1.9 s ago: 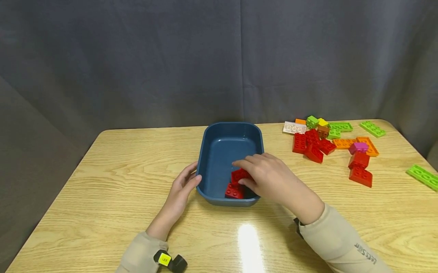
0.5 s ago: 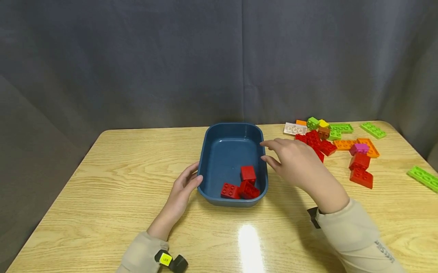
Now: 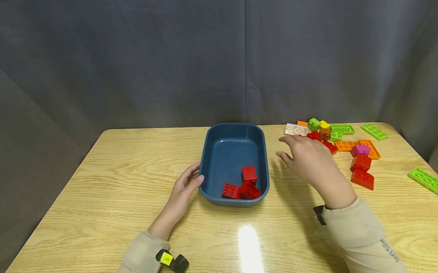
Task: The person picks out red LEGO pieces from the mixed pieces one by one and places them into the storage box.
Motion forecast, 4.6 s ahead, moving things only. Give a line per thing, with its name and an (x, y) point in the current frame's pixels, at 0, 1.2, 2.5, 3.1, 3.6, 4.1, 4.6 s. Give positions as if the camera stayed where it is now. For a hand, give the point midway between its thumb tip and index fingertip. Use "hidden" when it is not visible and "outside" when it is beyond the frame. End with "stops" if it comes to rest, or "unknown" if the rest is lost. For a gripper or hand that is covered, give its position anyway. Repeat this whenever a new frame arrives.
right hand: (276, 147) (300, 149) (302, 155) (305, 157) (308, 163) (309, 165) (302, 160)

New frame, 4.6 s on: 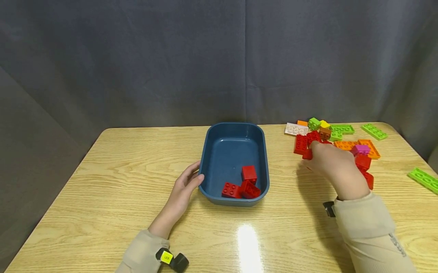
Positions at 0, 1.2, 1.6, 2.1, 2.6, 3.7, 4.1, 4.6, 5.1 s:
red curved LEGO brick: (308, 155) (282, 152) (275, 152) (266, 154) (262, 154) (242, 173) (228, 171) stops
right hand: (302, 159) (279, 156) (273, 153) (264, 154) (259, 153) (243, 172) (241, 173) (241, 169) (250, 158)

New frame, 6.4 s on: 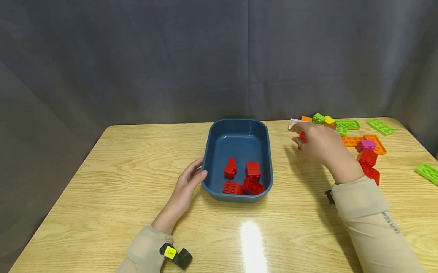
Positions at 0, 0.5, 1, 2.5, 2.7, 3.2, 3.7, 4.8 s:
long red LEGO brick: (318, 137) (318, 137) (315, 136) (314, 143) (313, 144) (311, 146) (309, 140) (272, 138)
right hand: (289, 136) (305, 136) (310, 139) (308, 145) (307, 145) (305, 146) (302, 142) (268, 139)

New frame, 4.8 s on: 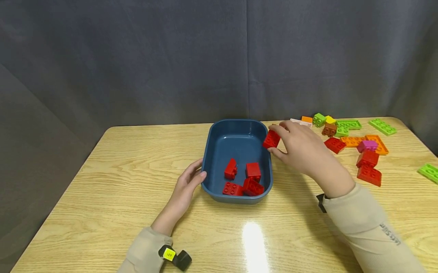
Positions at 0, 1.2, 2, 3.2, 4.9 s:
long red LEGO brick: (272, 140) (249, 156) (247, 163) (245, 168) (240, 172)
right hand: (268, 140) (247, 158) (245, 163) (244, 169) (253, 157)

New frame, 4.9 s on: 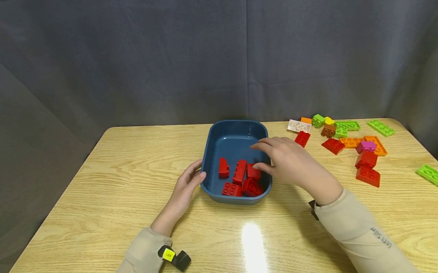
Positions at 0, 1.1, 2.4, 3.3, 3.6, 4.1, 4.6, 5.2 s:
flat red LEGO plate: (302, 140) (302, 140) (299, 141) (301, 143) (303, 145) (303, 147) (303, 152) (303, 154)
right hand: (253, 157) (284, 141) (291, 149) (294, 153) (297, 148) (298, 150) (302, 151) (304, 153)

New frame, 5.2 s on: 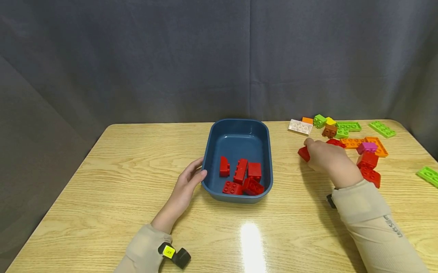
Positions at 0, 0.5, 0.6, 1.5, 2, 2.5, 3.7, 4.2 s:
flat red LEGO plate: (304, 154) (302, 157) (301, 157) (287, 146) (279, 142) (262, 146) (240, 167) (240, 170)
right hand: (305, 153) (303, 155) (302, 156) (287, 146) (278, 142) (261, 146) (240, 167) (239, 169)

